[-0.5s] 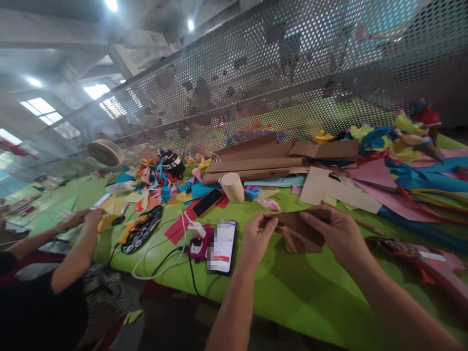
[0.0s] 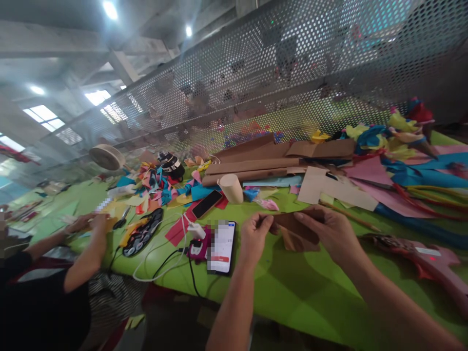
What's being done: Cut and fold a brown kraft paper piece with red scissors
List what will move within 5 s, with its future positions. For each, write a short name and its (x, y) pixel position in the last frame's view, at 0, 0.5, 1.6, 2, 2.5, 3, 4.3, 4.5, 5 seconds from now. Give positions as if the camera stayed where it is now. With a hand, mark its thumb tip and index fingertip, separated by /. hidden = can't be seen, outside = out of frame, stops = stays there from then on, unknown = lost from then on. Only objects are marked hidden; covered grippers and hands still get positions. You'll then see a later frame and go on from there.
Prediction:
brown kraft paper piece: (292, 224) (293, 223) (290, 212) (293, 213) (282, 207) (304, 208) (279, 210) stops
left hand: (275, 214)/(273, 222) (274, 214)/(273, 225) (277, 217)/(275, 221) (283, 218)/(279, 223) (271, 212)/(271, 218) (277, 225)/(288, 208) (290, 222)/(285, 218) (285, 218)/(282, 219) (285, 218)/(283, 223)
right hand: (291, 212)/(296, 220) (294, 210)/(296, 219) (284, 222)/(283, 220) (282, 225)/(279, 223) (303, 204)/(307, 212) (293, 214)/(295, 219) (284, 219)/(292, 225) stops

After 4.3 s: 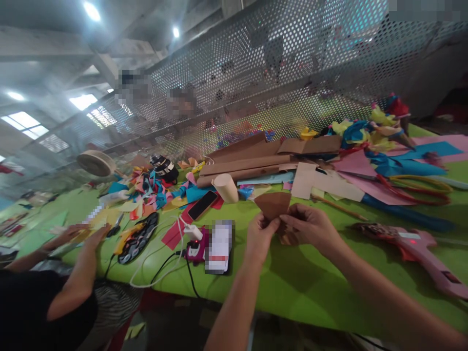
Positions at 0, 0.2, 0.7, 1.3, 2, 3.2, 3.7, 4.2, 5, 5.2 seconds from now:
brown kraft paper piece: (273, 207) (274, 206) (276, 206) (273, 210) (271, 209) (275, 213) (278, 214) stops
scissors with red and yellow handles: (406, 186) (406, 186) (406, 186) (406, 186) hidden (343, 243) (323, 248) (317, 246) stops
left hand: (284, 217)/(279, 214) (279, 214)/(277, 215) (280, 214)/(278, 219) (269, 209)/(271, 216) (268, 210)/(266, 216) (268, 212)/(269, 222) (272, 211)/(273, 221) stops

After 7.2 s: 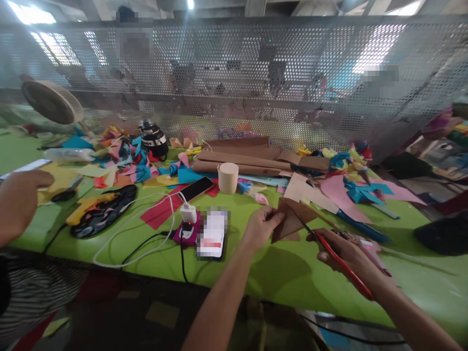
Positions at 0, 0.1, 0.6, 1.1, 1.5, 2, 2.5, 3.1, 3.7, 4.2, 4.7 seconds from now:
brown kraft paper piece: (291, 217) (291, 217) (293, 224) (293, 225) (295, 230) (295, 230) (294, 231) (291, 228) (290, 226) (295, 224) (280, 210)
scissors with red and yellow handles: (323, 243) (323, 243) (325, 245) (327, 245) (326, 244) (327, 243) (330, 241) (331, 229) (322, 217) (325, 214) (320, 236)
left hand: (288, 213)/(282, 221) (288, 214)/(282, 221) (296, 220)/(289, 226) (296, 221)/(289, 225) (301, 223)/(292, 231) (300, 224)/(291, 232) (299, 224)/(292, 230) (291, 220)/(294, 223) (295, 215)/(298, 228) (299, 223)/(289, 219) (286, 210)/(276, 208)
right hand: (308, 250)/(303, 241) (310, 250)/(304, 240) (314, 254)/(304, 234) (313, 250)/(306, 238) (314, 252)/(305, 228) (312, 251)/(304, 229) (320, 252)/(311, 235) (317, 237)/(311, 224) (304, 231)/(310, 213) (310, 225)/(312, 211) (314, 245)/(299, 228)

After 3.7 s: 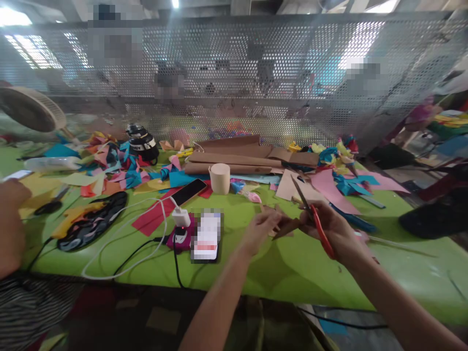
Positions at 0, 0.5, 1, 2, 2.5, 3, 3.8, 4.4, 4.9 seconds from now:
brown kraft paper piece: (282, 223) (287, 221) (271, 209) (274, 211) (275, 211) (274, 212) (269, 210) (274, 207) (273, 209)
scissors with red and yellow handles: (312, 213) (315, 210) (312, 231) (317, 233) (321, 236) (322, 236) (288, 200) stops
left hand: (285, 213)/(290, 225) (289, 221)/(281, 216) (277, 208)/(268, 207) (279, 211)/(272, 210) (280, 212)/(273, 210) (280, 212)/(273, 211) (265, 198)/(266, 201) (276, 206)/(273, 199) (271, 203)/(267, 201)
right hand: (295, 228)/(300, 209) (301, 221)/(302, 207) (305, 241)/(292, 225) (309, 246)/(302, 233) (312, 248)/(306, 237) (311, 250)/(310, 239) (289, 207)/(286, 198) (278, 196)/(276, 210) (279, 209)/(277, 211)

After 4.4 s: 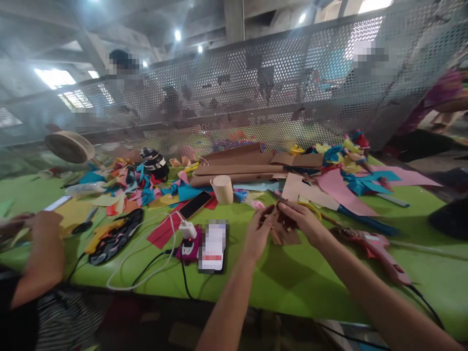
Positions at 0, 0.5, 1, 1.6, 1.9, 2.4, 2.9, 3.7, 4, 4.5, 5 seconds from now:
brown kraft paper piece: (276, 214) (275, 217) (266, 216) (262, 213) (260, 213) (258, 211) (260, 211) (258, 211) (255, 212) stops
scissors with red and yellow handles: (291, 203) (291, 203) (291, 203) (291, 208) (300, 205) (288, 221) (287, 221) (288, 223) (288, 223) (291, 225) (293, 224)
left hand: (276, 214)/(274, 207) (271, 212)/(269, 209) (264, 210)/(261, 210) (258, 209)/(258, 210) (255, 208)/(255, 208) (251, 207)/(251, 209) stops
right hand: (277, 204)/(279, 217) (280, 217)/(280, 219) (272, 228)/(275, 224) (300, 217)/(295, 205) (291, 210)/(288, 200) (285, 226)/(274, 219) (281, 229)/(277, 233) (280, 230)/(275, 224) (280, 232)/(278, 228) (282, 235)/(278, 226) (288, 234)/(281, 226)

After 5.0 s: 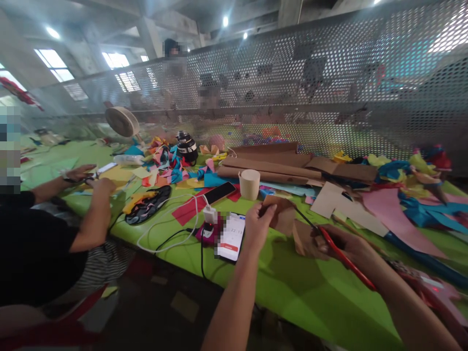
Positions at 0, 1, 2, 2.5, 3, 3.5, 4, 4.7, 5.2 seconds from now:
scissors with red and yellow handles: (324, 235) (323, 235) (329, 228) (315, 231) stops
right hand: (316, 244)/(307, 233) (315, 250)/(308, 231) (319, 237)/(311, 228) (306, 237)/(299, 236) stops

